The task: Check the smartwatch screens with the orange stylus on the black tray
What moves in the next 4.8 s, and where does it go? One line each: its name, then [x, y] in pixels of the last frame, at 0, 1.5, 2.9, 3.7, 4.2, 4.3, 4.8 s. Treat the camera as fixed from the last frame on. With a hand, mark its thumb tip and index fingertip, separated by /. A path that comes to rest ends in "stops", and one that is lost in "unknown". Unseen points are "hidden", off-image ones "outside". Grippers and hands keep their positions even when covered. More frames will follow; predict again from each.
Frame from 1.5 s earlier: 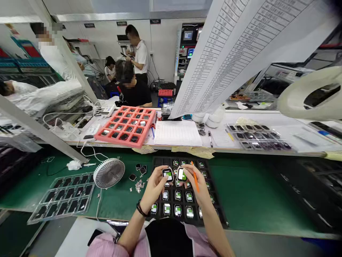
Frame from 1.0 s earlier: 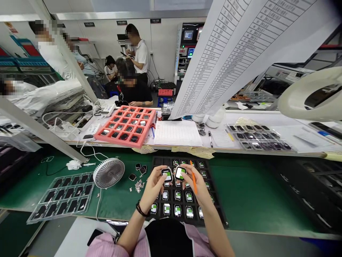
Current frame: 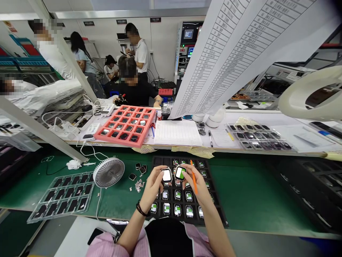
smartwatch body: [166, 175] [166, 178] [166, 175] [171, 178] [174, 178] [175, 179] [176, 180]
left hand: [164, 171]/[167, 169] [170, 172]/[169, 172] [170, 174]/[169, 169] [175, 184]/[173, 169] [174, 183]/[181, 172] [178, 185]/[181, 172] [180, 185]/[182, 173]
right hand: [183, 171]/[180, 167] [181, 170]/[183, 170] [182, 170]/[181, 167] [183, 170]/[178, 168] [178, 179]/[175, 169] [180, 179]/[176, 170] [180, 183]/[175, 172]

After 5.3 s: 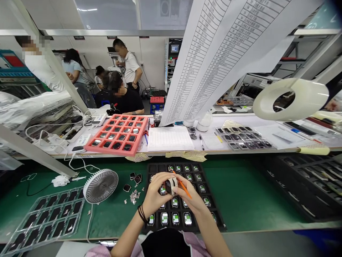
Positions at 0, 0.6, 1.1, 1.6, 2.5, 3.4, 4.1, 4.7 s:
orange stylus: [183, 186] [201, 193] [202, 195] [202, 197] [182, 194] [183, 190] [175, 195] [184, 187]
smartwatch body: [169, 186] [166, 185] [167, 186] [168, 187] [159, 176] [163, 184] [162, 184] [169, 185]
smartwatch body: [175, 185] [171, 183] [172, 183] [173, 184] [164, 175] [166, 183] [166, 183] [175, 181]
left hand: [174, 189]/[175, 178] [173, 190]/[169, 175] [174, 191]/[171, 176] [174, 191]/[172, 176] [166, 180]/[166, 172] [162, 179]/[168, 185] [163, 180]/[172, 181] [175, 190]/[174, 171]
right hand: [171, 188]/[168, 176] [197, 181]/[181, 193] [196, 180]/[179, 192] [196, 183]/[179, 196] [172, 185]/[166, 179] [173, 185]/[165, 180] [173, 190]/[163, 177] [171, 183]/[169, 172]

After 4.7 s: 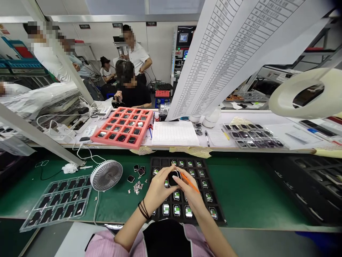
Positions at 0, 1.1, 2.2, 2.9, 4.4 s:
orange stylus: [188, 181] [174, 167] [186, 162] [180, 163] [200, 173]
smartwatch body: [173, 178] [153, 168] [156, 161] stops
smartwatch body: [178, 176] [170, 167] hidden [165, 161] [165, 161]
smartwatch body: [182, 163] [182, 163] [182, 163] [183, 164] [192, 170]
left hand: [178, 184]/[178, 166] [154, 163]/[154, 162] [164, 163]/[165, 163] [178, 163]/[178, 160] [180, 163]/[181, 162]
right hand: [175, 177]/[173, 166] [169, 162]/[168, 162] [184, 160]/[183, 160] [181, 159]/[181, 159] [196, 167]/[192, 163]

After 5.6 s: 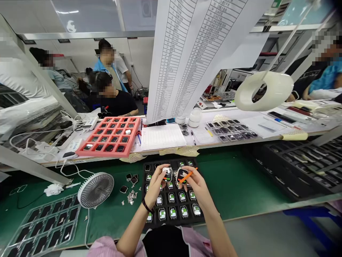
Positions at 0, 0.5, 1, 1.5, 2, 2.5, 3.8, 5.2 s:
left hand: [166, 170]/[170, 167] [165, 174]/[167, 166] [167, 173]/[167, 165] [164, 173]/[167, 168] [166, 171]/[169, 173] [167, 175]/[166, 164] [168, 176]/[169, 167] [167, 172]/[170, 174]
right hand: [185, 173]/[181, 169] [186, 172]/[181, 169] [182, 178]/[181, 169] [182, 176]/[180, 170] [184, 173]/[180, 173] [181, 180]/[180, 170] [184, 173]/[182, 172] [177, 183]/[179, 173]

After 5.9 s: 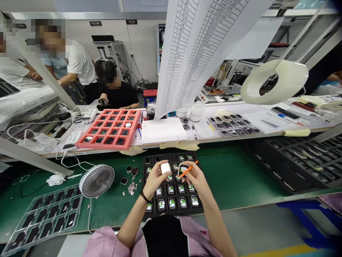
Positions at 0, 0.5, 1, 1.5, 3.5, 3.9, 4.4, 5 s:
orange stylus: [188, 170] [188, 170] [186, 165] [185, 164] [183, 182] [183, 180] [215, 180] [207, 182]
smartwatch body: [166, 168] [164, 170] [165, 169] [165, 173] [171, 183] [171, 181] [169, 176] [169, 177]
smartwatch body: [183, 170] [183, 170] [182, 172] [182, 172] [179, 178] [178, 177] [176, 173] [176, 175]
left hand: [171, 170]/[169, 162] [165, 164]/[168, 163] [173, 173]/[168, 160] [167, 166]/[169, 166] [181, 190]/[178, 173] [178, 182]/[181, 171] [179, 182]/[176, 165] [179, 182]/[176, 167]
right hand: [183, 169]/[182, 165] [184, 168]/[181, 164] [186, 166]/[181, 166] [184, 166]/[181, 166] [174, 180]/[170, 172] [174, 181]/[171, 170] [208, 174]/[193, 174] [196, 175]/[183, 179]

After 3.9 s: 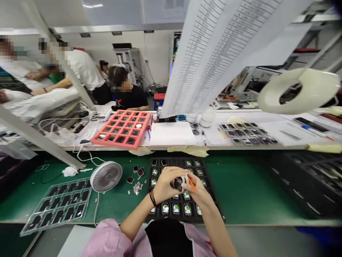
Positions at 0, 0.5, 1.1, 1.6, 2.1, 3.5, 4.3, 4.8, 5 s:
orange stylus: [192, 184] [226, 188] [217, 189] [214, 187] [214, 189] [199, 177] [186, 161] [198, 160] [199, 161]
smartwatch body: [180, 183] [177, 178] [177, 179] [177, 178] [177, 178] [171, 169] [172, 161] stops
smartwatch body: [186, 181] [184, 177] [184, 179] [183, 177] [184, 177] [186, 172] [181, 161] [181, 160] hidden
left hand: [186, 186]/[190, 175] [188, 186]/[185, 168] [187, 185]/[185, 170] [186, 182]/[185, 169] [185, 182]/[183, 168] [177, 176]/[175, 165] [173, 160]/[175, 159] [177, 162]/[177, 162] [186, 163]/[186, 162]
right hand: [183, 184]/[180, 173] [219, 180]/[203, 179] [207, 181]/[192, 183] [205, 180]/[190, 184] [205, 180]/[192, 183] [189, 167]/[195, 175] [183, 155]/[184, 161] [200, 156]/[198, 158] [201, 158]/[199, 159]

